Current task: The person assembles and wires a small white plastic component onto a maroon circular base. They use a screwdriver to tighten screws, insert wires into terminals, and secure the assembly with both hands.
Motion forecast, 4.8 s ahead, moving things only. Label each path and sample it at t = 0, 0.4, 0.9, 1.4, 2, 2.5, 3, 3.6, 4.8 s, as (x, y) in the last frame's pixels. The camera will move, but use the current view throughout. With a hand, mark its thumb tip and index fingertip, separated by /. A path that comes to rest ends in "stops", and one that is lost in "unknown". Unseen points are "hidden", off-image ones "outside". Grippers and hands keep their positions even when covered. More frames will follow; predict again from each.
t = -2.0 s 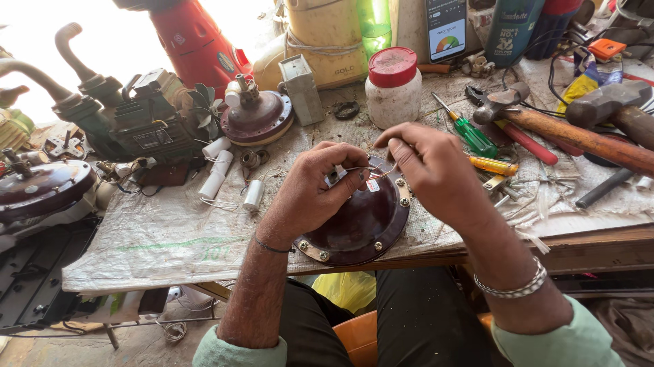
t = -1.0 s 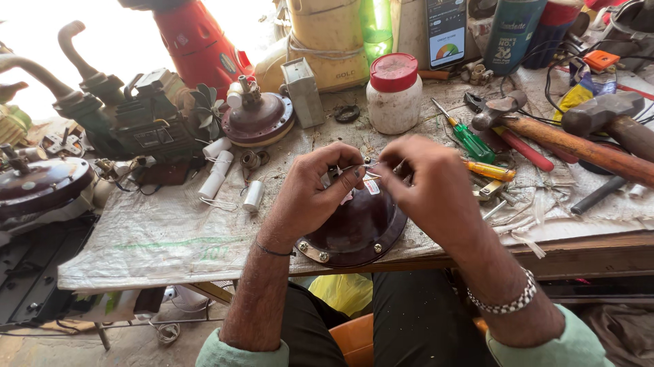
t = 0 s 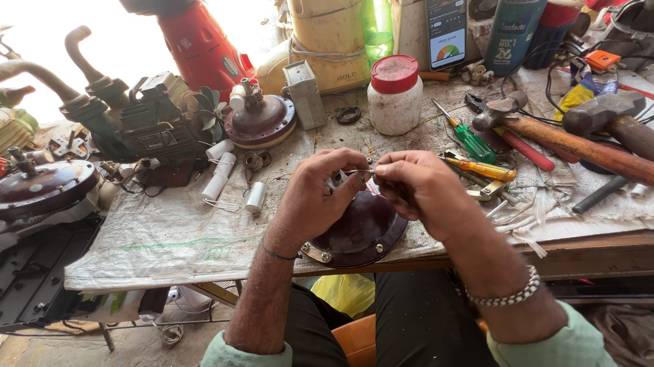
right hand: (381, 163)/(376, 177) (377, 179)/(379, 159) (386, 150)/(386, 148) (381, 170)/(376, 175) (378, 172)/(380, 166) (378, 165)/(385, 151) (378, 168)/(374, 173) (376, 177)/(374, 163) (375, 168)/(373, 174)

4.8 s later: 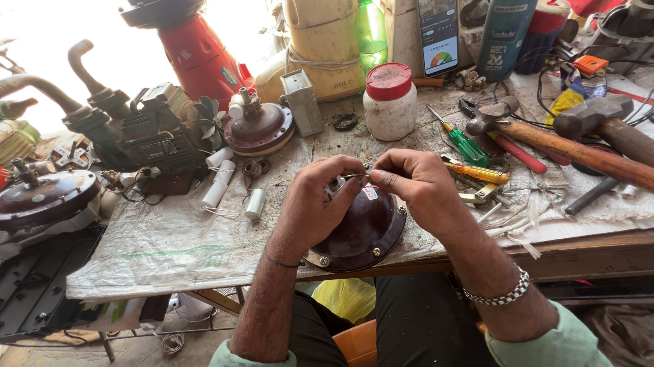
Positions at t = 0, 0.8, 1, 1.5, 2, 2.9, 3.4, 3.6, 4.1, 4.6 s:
yellow-handled screwdriver: (474, 172) (474, 172) (474, 172) (474, 172) (474, 172) (474, 172) (474, 172) (446, 169) (442, 154) (400, 187)
small white plastic terminal block: (335, 186) (331, 188) (337, 189) (336, 187) (338, 192) (336, 189) (340, 192) (340, 198) (336, 198) (335, 199)
left hand: (363, 183)/(360, 169) (361, 184)/(359, 170) (361, 187)/(359, 176) (362, 181)/(357, 169) (359, 192)/(360, 180) (360, 186)/(357, 177) (363, 191)/(362, 172) (360, 208)/(351, 164) (357, 210)/(349, 173) (338, 209)/(341, 162)
right hand: (372, 173)/(371, 179) (375, 185)/(374, 174) (377, 169)/(373, 177) (373, 181)/(371, 172) (374, 189)/(374, 185) (381, 181)/(374, 174) (393, 174)/(389, 164) (445, 160)/(446, 144) (445, 156)/(450, 142) (397, 188)/(396, 168)

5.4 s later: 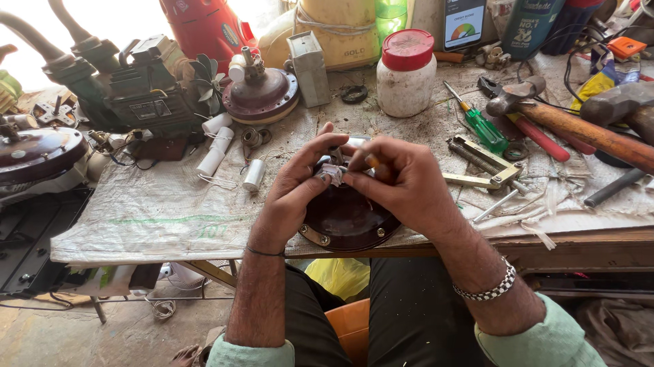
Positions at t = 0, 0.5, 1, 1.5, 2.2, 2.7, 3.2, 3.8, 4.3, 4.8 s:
yellow-handled screwdriver: (375, 163) (383, 167) (379, 173) (374, 179) (370, 177) (368, 174) (366, 176) (381, 158) (379, 163) (385, 163)
bunch of thin red and white wires: (345, 167) (349, 176) (343, 180) (343, 183) (340, 183) (340, 183) (341, 178) (347, 175) (348, 174) (352, 166)
left hand: (326, 185)/(340, 137) (331, 181)/(335, 139) (334, 181)/(338, 141) (333, 183)/(335, 141) (336, 183)/(339, 142) (335, 182)/(337, 141) (335, 183)/(337, 142) (335, 185)/(336, 144) (341, 183)/(340, 143) (335, 186)/(337, 135)
right hand: (348, 180)/(351, 168) (353, 180)/(364, 174) (344, 181)/(360, 179) (343, 188)/(356, 182) (341, 187)/(350, 178) (339, 185)/(346, 173) (339, 184)/(346, 171) (347, 183)/(349, 166) (349, 178)/(358, 148) (355, 168)/(365, 145)

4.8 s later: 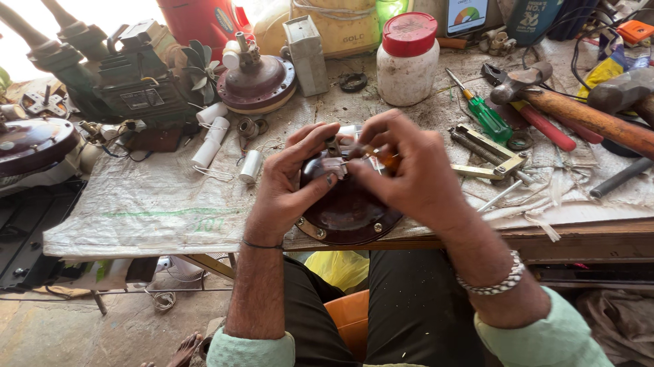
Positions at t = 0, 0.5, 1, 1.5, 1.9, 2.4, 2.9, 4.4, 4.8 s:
yellow-handled screwdriver: (386, 160) (375, 162) (426, 148) (414, 153) (424, 175) (424, 143) (419, 141) (430, 129) (440, 115)
small white plastic terminal block: (333, 167) (335, 165) (336, 165) (344, 163) (346, 165) (347, 169) stops
bunch of thin red and white wires: (353, 159) (357, 153) (370, 155) (370, 155) (381, 155) (384, 157) (380, 140) (391, 129) (392, 131)
left hand: (335, 180)/(337, 127) (340, 179)/(340, 127) (347, 180)/(341, 130) (351, 174)/(351, 126) (366, 151)/(393, 129) (373, 164)/(388, 151) (382, 123)/(377, 119) (386, 128)/(388, 120) (384, 129)/(388, 125)
right hand: (355, 161)/(366, 137) (360, 168)/(354, 145) (394, 163)/(396, 140) (395, 172)/(400, 148) (409, 196)/(404, 174) (402, 165)/(411, 148) (401, 151)/(402, 127) (402, 128)/(403, 110) (404, 131)/(397, 121)

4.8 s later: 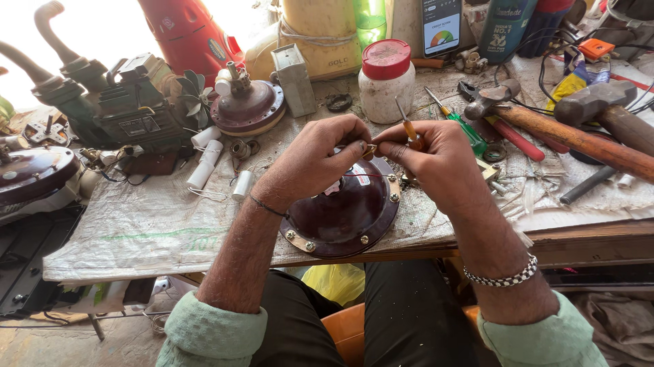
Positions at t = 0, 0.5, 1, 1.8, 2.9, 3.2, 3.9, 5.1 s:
yellow-handled screwdriver: (412, 134) (399, 138) (453, 134) (460, 143) stops
left hand: (363, 147)/(367, 144) (369, 157)/(369, 149) (368, 151)/(365, 144) (369, 162)/(368, 153) stops
right hand: (382, 148)/(376, 139) (379, 150)/(379, 156) (423, 131)/(432, 112) (373, 160)/(376, 153) (379, 141)/(377, 161) (379, 148)/(381, 130) (386, 146)/(395, 134) (376, 142)/(379, 159)

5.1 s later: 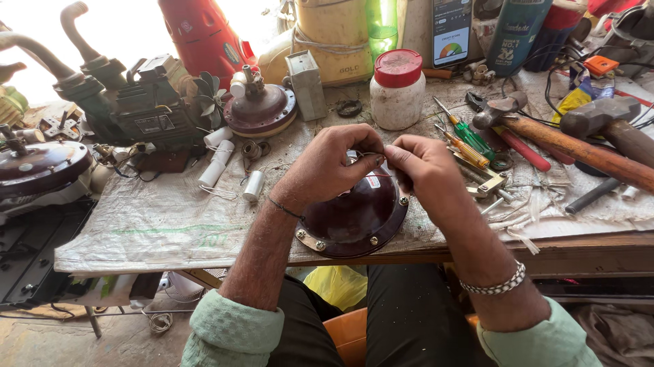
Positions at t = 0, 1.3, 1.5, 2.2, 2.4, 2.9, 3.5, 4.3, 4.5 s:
right hand: (385, 147)/(388, 163) (408, 132)/(407, 130) (403, 140)/(408, 136) (420, 140)/(422, 136) (431, 138)/(432, 135) (439, 141)/(441, 134) (447, 158)/(452, 146) (459, 163)/(462, 147) (465, 161)/(468, 142)

